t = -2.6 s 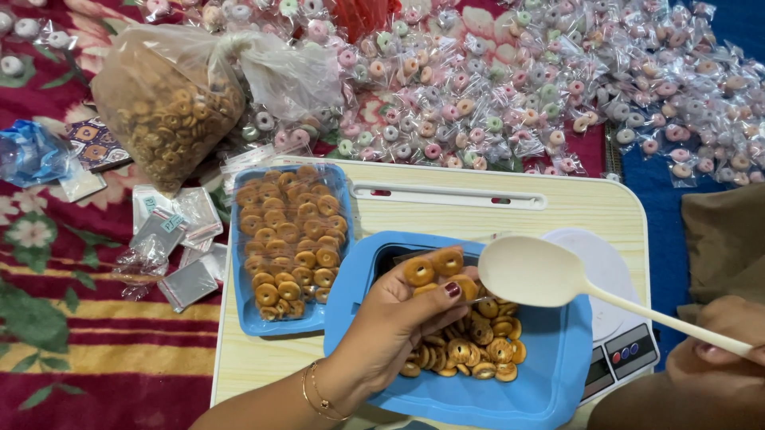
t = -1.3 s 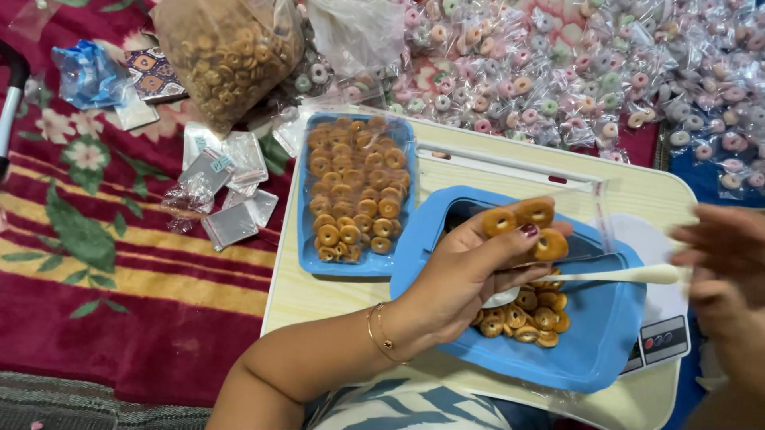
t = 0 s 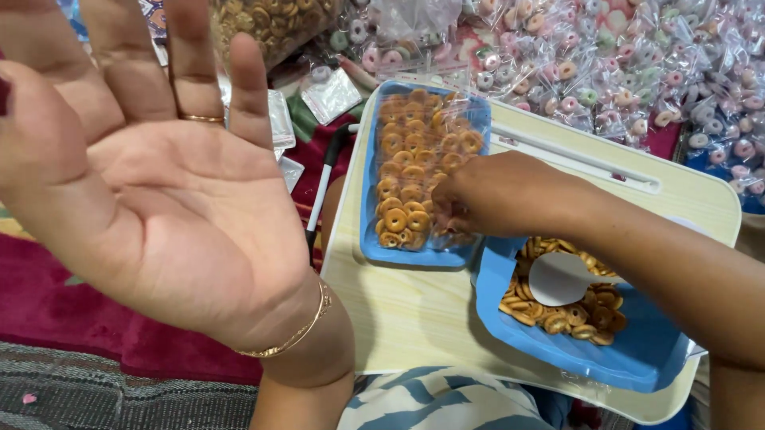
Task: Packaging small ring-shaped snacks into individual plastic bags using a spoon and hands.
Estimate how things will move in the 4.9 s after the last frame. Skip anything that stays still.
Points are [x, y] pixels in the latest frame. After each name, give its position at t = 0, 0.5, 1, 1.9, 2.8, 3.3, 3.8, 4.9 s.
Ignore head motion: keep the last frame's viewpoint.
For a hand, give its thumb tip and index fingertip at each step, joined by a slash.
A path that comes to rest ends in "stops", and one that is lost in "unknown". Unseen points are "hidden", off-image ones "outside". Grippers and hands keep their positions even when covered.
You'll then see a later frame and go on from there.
left hand: [24, 107]/outside [62, 123]/outside [295, 178]/[285, 62] [569, 179]/[529, 82] [611, 161]/[617, 102] [590, 152]/[599, 95] [681, 204]/[693, 144] [665, 299]/[657, 268]
right hand: [457, 222]/[452, 223] [496, 203]/[474, 170] outside [581, 381]/[595, 362] [607, 389]/[613, 385] [679, 398]/[675, 386] unknown

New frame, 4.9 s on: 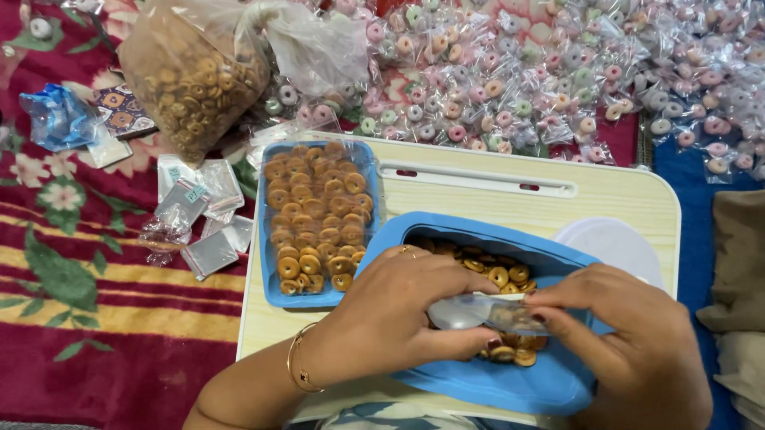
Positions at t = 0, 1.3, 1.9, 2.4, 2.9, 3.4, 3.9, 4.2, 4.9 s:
white plastic spoon: [478, 312] [478, 312] [478, 312] [578, 289] [557, 259] [564, 267] [624, 285] [623, 245] [612, 256]
small clear self-seal bag: [504, 313] [506, 316] [475, 252] [471, 251] [470, 254] [469, 255] [476, 268] [470, 283] [461, 276]
golden ring snack: hidden hidden hidden hidden [499, 298] [490, 322] [505, 327] [503, 256] [495, 260]
left hand: [492, 335]/[494, 301] [480, 325]/[503, 286] [447, 264]/[450, 265] [446, 261]/[447, 267] [446, 267]/[447, 270] [443, 266]/[446, 270] [453, 276]/[456, 278] [452, 278]/[460, 278] [449, 272]/[456, 268]
right hand: [538, 317]/[527, 307] [520, 317]/[515, 343] [608, 299]/[623, 254] [685, 297]/[720, 293] [607, 222]/[583, 243] [616, 201]/[593, 234] outside/[758, 251] outside/[755, 267] outside/[738, 291]

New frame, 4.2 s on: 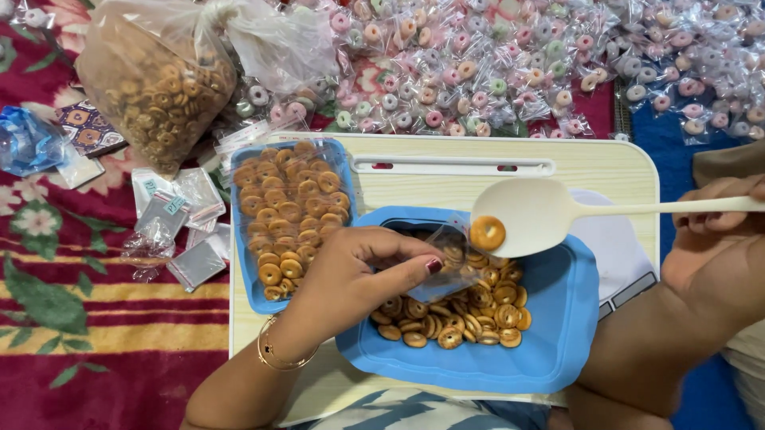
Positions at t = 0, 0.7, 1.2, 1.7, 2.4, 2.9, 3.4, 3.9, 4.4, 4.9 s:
white plastic spoon: [595, 210] [585, 223] [570, 228] [577, 225] [578, 222] [566, 229] [568, 274] [544, 233] [494, 229] [493, 228]
small clear self-seal bag: [449, 263] [441, 257] [427, 253] [443, 247] [434, 239] [432, 243] [416, 199] stops
golden ring snack: [486, 233] [480, 238] [452, 241] [433, 245] [426, 235] [426, 243] [394, 207] stops
left hand: [430, 260]/[440, 259] [428, 255]/[436, 249] [416, 234]/[430, 214] [421, 237]/[440, 210] [411, 221]/[439, 202] [423, 239]/[444, 202] [383, 201]/[398, 173] [373, 201]/[387, 169] [374, 204]/[388, 174] [377, 201]/[389, 164]
right hand: outside/[731, 219] [764, 222]/[716, 245] [763, 227]/[729, 232] outside/[718, 251] outside/[733, 218] outside/[713, 232] [644, 260]/[626, 263] [629, 218]/[609, 237] [564, 190]/[553, 216] [573, 170]/[560, 196]

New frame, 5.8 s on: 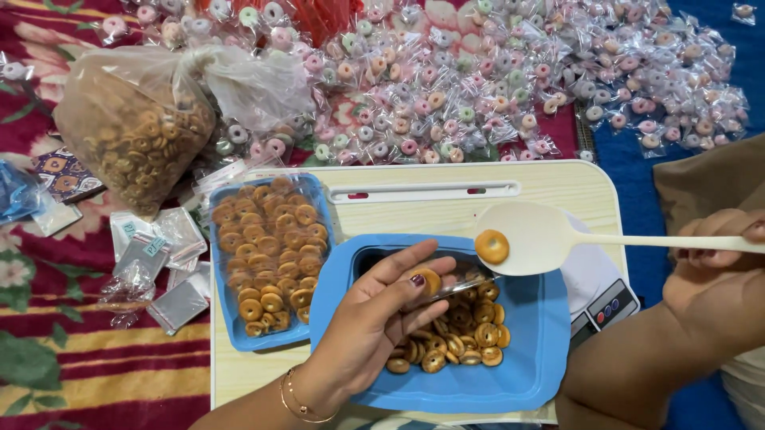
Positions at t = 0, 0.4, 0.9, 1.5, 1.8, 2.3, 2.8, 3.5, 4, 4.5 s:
white plastic spoon: [598, 239] [565, 241] [586, 242] [579, 244] [578, 247] [576, 249] [574, 247] [558, 252] [559, 251] hidden
small clear self-seal bag: [451, 272] [455, 275] [445, 274] [446, 277] [446, 279] [444, 280] [443, 279] [433, 286] [432, 289] [420, 252]
golden ring snack: [426, 282] [438, 287] [434, 288] [435, 288] [435, 290] [435, 292] [436, 289] [437, 294] [435, 294] [411, 269]
golden ring snack: [491, 246] [450, 245] [444, 248] [435, 258] [438, 259] [434, 259] [425, 260] [419, 266] [416, 272] [387, 247]
left hand: [420, 281]/[434, 246] [431, 279]/[444, 243] [428, 277]/[441, 243] [429, 277]/[443, 245] [430, 276]/[444, 245] [429, 275]/[444, 245] [432, 277]/[445, 240] [427, 273]/[447, 250] [429, 273]/[449, 251] [397, 247]/[417, 225]
right hand: outside/[736, 243] [743, 242]/[701, 256] outside/[727, 254] [763, 270]/[713, 258] [760, 258]/[703, 266] [756, 261]/[710, 263] [749, 255]/[707, 261] [728, 237]/[693, 242] [714, 230]/[682, 241] unknown

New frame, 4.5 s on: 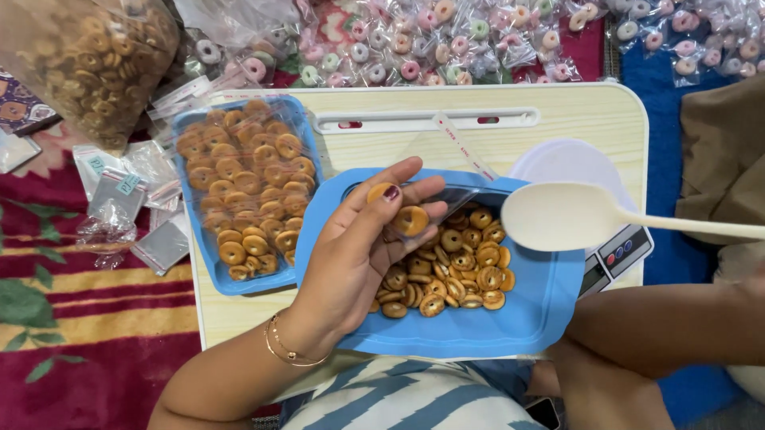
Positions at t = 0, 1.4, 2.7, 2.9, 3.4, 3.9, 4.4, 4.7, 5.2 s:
white plastic spoon: hidden [535, 200] [517, 217] [518, 214] [565, 200] [598, 143] [588, 161] stops
small clear self-seal bag: [421, 201] [413, 203] [415, 203] [418, 202] [418, 202] [432, 205] [431, 211] stops
golden ring snack: [381, 195] [375, 196] [377, 197] [380, 197] [378, 195] [397, 203] [403, 201] stops
golden ring snack: hidden hidden [430, 257] [432, 257] [471, 274] [476, 158] [467, 188] [459, 205] [453, 208]
left hand: [393, 195]/[417, 167] [387, 194]/[411, 166] [388, 197]/[413, 167] [389, 197]/[414, 168] [389, 194]/[413, 166] [407, 202]/[430, 171] [415, 204]/[437, 172] [419, 206]/[441, 174] [421, 206]/[442, 175]

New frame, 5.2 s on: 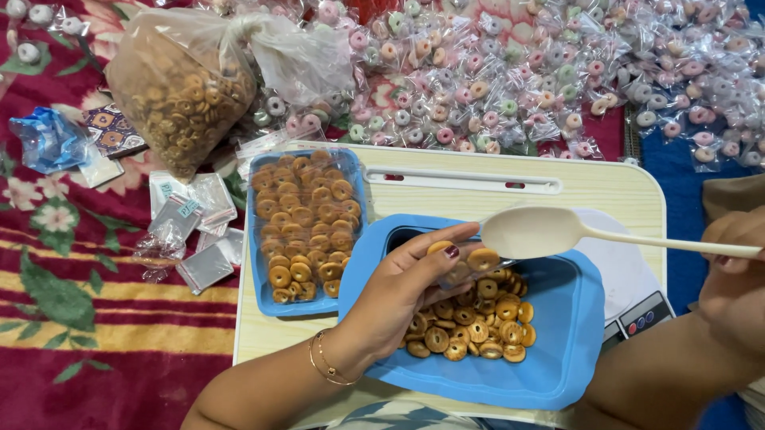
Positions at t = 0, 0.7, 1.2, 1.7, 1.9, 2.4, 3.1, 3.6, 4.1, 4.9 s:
white plastic spoon: [604, 235] [580, 270] [546, 260] [515, 279] [492, 290] [545, 298] [596, 250] [625, 253] [610, 259] [608, 263]
small clear self-seal bag: [464, 260] [458, 250] [450, 250] [451, 247] [451, 248] [437, 239] [459, 270] stops
golden ring snack: [455, 272] [447, 265] [438, 264] [440, 262] [439, 263] [427, 256] [448, 287] [451, 292] [456, 292] hidden
golden ring snack: [441, 251] [427, 246] [415, 246] [417, 243] [416, 244] [403, 236] [431, 260] [437, 267] [439, 268] [432, 271]
golden ring snack: [483, 259] [471, 253] [465, 249] [465, 247] [463, 248] [450, 237] [475, 272] [480, 281] stops
golden ring snack: hidden hidden hidden [427, 329] [406, 334] [446, 369] [470, 242] [481, 254] [472, 255] [461, 260]
left hand: [455, 254]/[475, 230] [441, 247]/[460, 221] [426, 247]/[450, 218] [427, 245]/[450, 218] [427, 244]/[451, 217] [416, 239]/[433, 209] [441, 263]/[461, 238] [446, 269]/[467, 245] [458, 277]/[470, 243] [464, 285]/[467, 247]
right hand: [763, 245]/[723, 260] [704, 261]/[662, 261] [581, 261]/[558, 262] [558, 241]/[543, 261] [537, 266]/[519, 282] [617, 235]/[596, 258] outside/[737, 280] outside/[755, 290] outside/[764, 289] outside/[735, 300]

